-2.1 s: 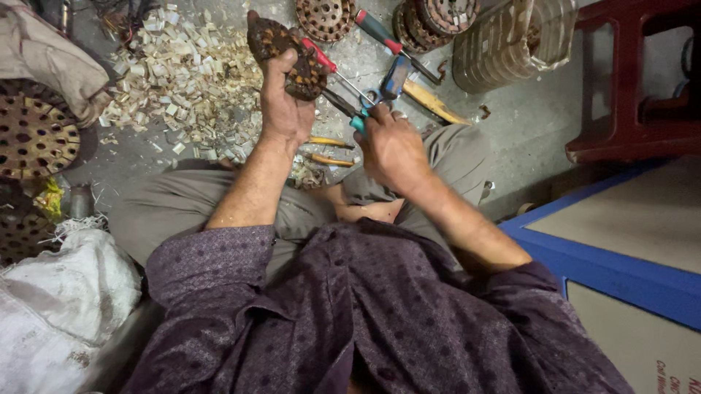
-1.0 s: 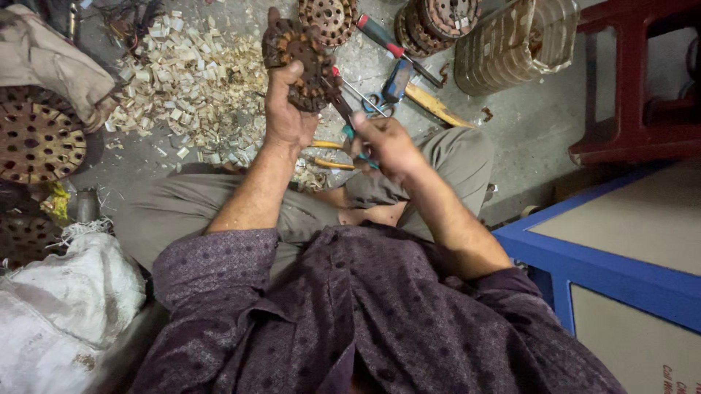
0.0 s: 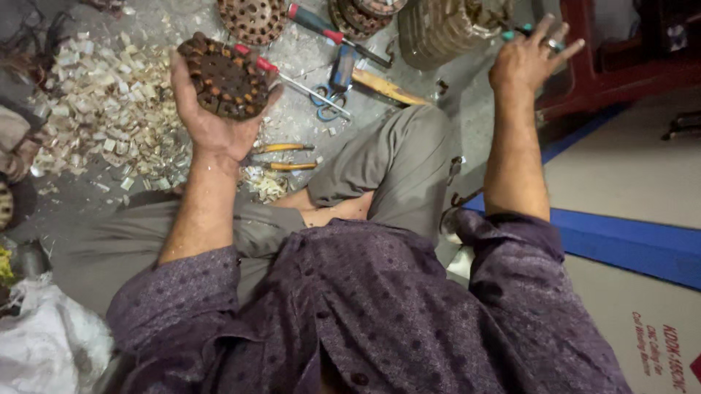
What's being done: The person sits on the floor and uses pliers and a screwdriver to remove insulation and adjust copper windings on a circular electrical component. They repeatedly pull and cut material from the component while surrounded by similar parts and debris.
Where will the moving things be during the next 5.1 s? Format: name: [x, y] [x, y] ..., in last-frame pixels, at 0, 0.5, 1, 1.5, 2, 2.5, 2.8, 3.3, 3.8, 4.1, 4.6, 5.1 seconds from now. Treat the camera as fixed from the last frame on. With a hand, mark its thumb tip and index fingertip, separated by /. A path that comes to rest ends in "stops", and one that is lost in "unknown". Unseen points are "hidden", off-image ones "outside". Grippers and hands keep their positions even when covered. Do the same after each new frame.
teal-handled pliers: [517, 31] [493, 61] [309, 123] [298, 137] [288, 127] [340, 109] [510, 19] [502, 24] [349, 97] [305, 122] [313, 129] [277, 124]
left hand: [167, 59]/[236, 49] [176, 59]/[227, 52] [189, 70]/[233, 52] [192, 73]/[230, 58] [221, 81]/[238, 62] [185, 75]/[229, 36] [155, 75]/[225, 41] [153, 72]/[227, 59] [155, 76]/[226, 52] [158, 75]/[232, 50] [156, 74]/[231, 49] [165, 70]/[231, 60]
right hand: [510, 54]/[518, 40] [493, 93]/[495, 72] [337, 132]/[324, 113] [306, 153]/[312, 144] [290, 151]/[304, 134] [368, 102]/[353, 127] [483, 34]/[484, 39] [508, 49]/[507, 37] [361, 118]/[351, 85] [321, 144]/[306, 116] [327, 150]/[313, 124] [289, 148]/[294, 127]

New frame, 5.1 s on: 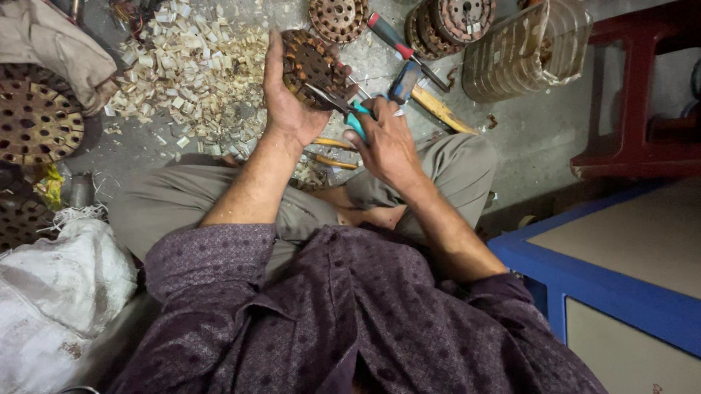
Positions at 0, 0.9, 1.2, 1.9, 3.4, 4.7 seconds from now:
round motor stator with copper windings: [311, 69] [300, 68] [306, 75] [305, 82] [296, 74] [294, 72]
teal-handled pliers: [348, 111] [589, 60] [580, 73] [442, 105] [449, 91] [449, 91]
yellow-handled cutting pliers: [324, 151] [324, 151] [324, 151] [324, 151] [307, 146] [322, 107]
left hand: [268, 38]/[324, 44] [255, 38]/[306, 45] [276, 39]/[301, 46] [286, 45]/[288, 53] [293, 64]/[281, 32] [292, 83]/[293, 63]
right hand: [349, 137]/[357, 119] [565, 67]/[555, 82] [562, 97]/[576, 88] [398, 118]/[412, 98] [319, 165]/[322, 145] [332, 134]/[327, 121]

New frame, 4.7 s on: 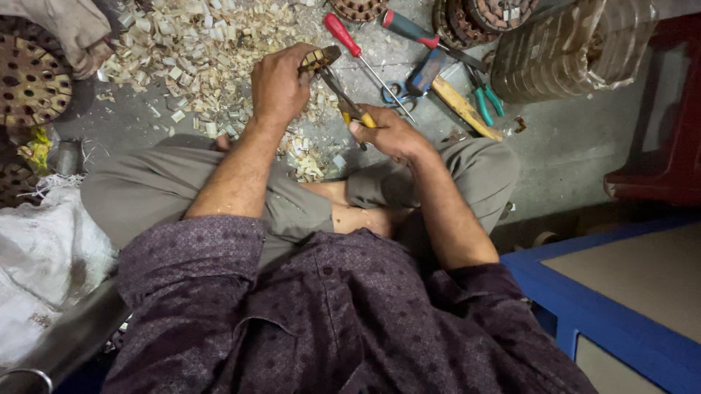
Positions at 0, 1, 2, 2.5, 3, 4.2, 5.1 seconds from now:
left hand: [313, 72]/[316, 50] [319, 71]/[315, 44] [320, 76]/[321, 47] [322, 79]/[327, 50] [322, 76]/[314, 50] [321, 83]/[324, 58] [323, 76]/[317, 50]
right hand: [350, 130]/[345, 115] [333, 116]/[351, 117] [357, 127]/[354, 121] [354, 126]/[353, 114] [340, 126]/[354, 137] [353, 128]/[354, 114] [356, 127]/[351, 134]

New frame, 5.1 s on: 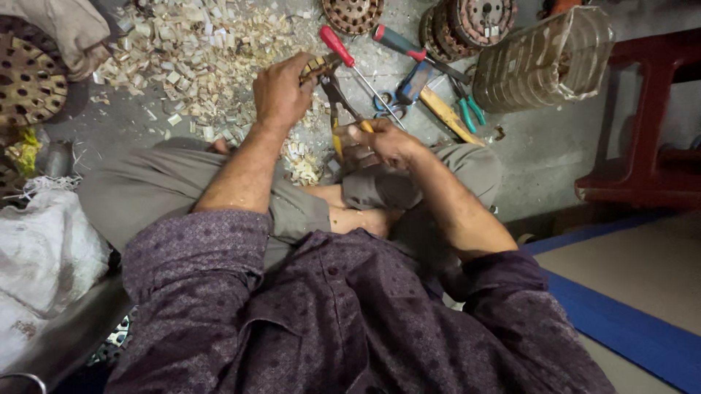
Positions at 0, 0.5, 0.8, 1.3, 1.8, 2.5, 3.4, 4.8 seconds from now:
red-handled screwdriver: [357, 72] [357, 72] [357, 72] [357, 72] [357, 72] [357, 72] [357, 72] [397, 11]
right hand: [350, 130]/[345, 137] [347, 134]/[332, 122] [351, 135]/[346, 123] [356, 128]/[353, 120] [350, 121]/[361, 137] [348, 129]/[353, 143] [360, 138]/[370, 137] [387, 16]/[395, 1]

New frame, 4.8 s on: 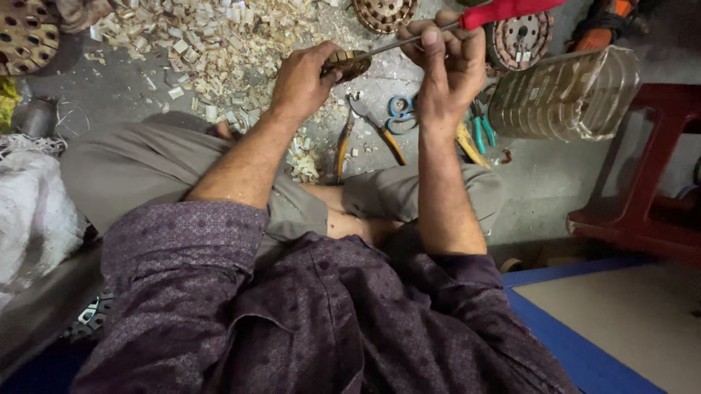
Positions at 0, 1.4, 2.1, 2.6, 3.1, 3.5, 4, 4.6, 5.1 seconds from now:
round motor stator with copper windings: [344, 66] [350, 73] [350, 72] [352, 74] [347, 74] [348, 76] [355, 79] [345, 71] [342, 55]
red-handled screwdriver: [444, 28] [424, 83] [459, 72] [407, 74] [490, 74] [492, 80] [472, 131] [427, 112] [424, 141]
left hand: [342, 75]/[341, 57] [340, 84]/[341, 64] [345, 86]/[345, 58] [340, 86]/[345, 68] [344, 86]/[340, 61] [346, 87]/[343, 62] [340, 92]/[343, 73] [341, 85]/[337, 53] [345, 65]/[333, 35]
right hand: [434, 32]/[444, 18] [399, 76]/[406, 72] [434, 61]/[448, 54] [385, 74]/[397, 68] [435, 61]/[447, 54] [423, 57]/[435, 51] [391, 81]/[401, 76] [404, 109]/[411, 96] [351, 152]/[370, 134]

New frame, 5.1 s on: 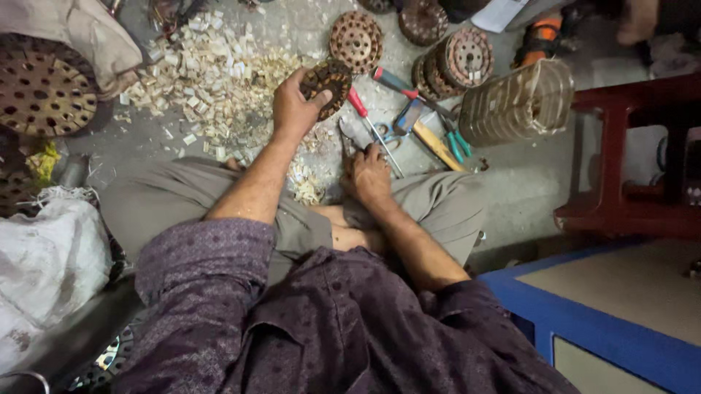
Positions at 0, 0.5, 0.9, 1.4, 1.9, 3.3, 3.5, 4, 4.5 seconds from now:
round motor stator with copper windings: [326, 88] [339, 93] [345, 92] [351, 96] [351, 97] [349, 102] [352, 103] [351, 95] [351, 97]
yellow-handled cutting pliers: [353, 151] [373, 156] [373, 145] [384, 143] [378, 144] [374, 147] [373, 152] [378, 147] [379, 146]
left hand: [330, 96]/[317, 73] [341, 99]/[331, 76] [346, 105]/[346, 82] [352, 109]/[354, 85] [351, 110]/[354, 86] [348, 118]/[351, 90] [352, 115]/[353, 85] [356, 107]/[345, 86] [354, 109]/[352, 86]
right hand: [346, 173]/[361, 156] [372, 159]/[361, 176] [378, 163]/[363, 144] [393, 160]/[373, 149] [364, 162]/[369, 179] [377, 165]/[370, 159] [374, 161]/[365, 179] [374, 160]/[364, 176] [384, 169]/[369, 150]

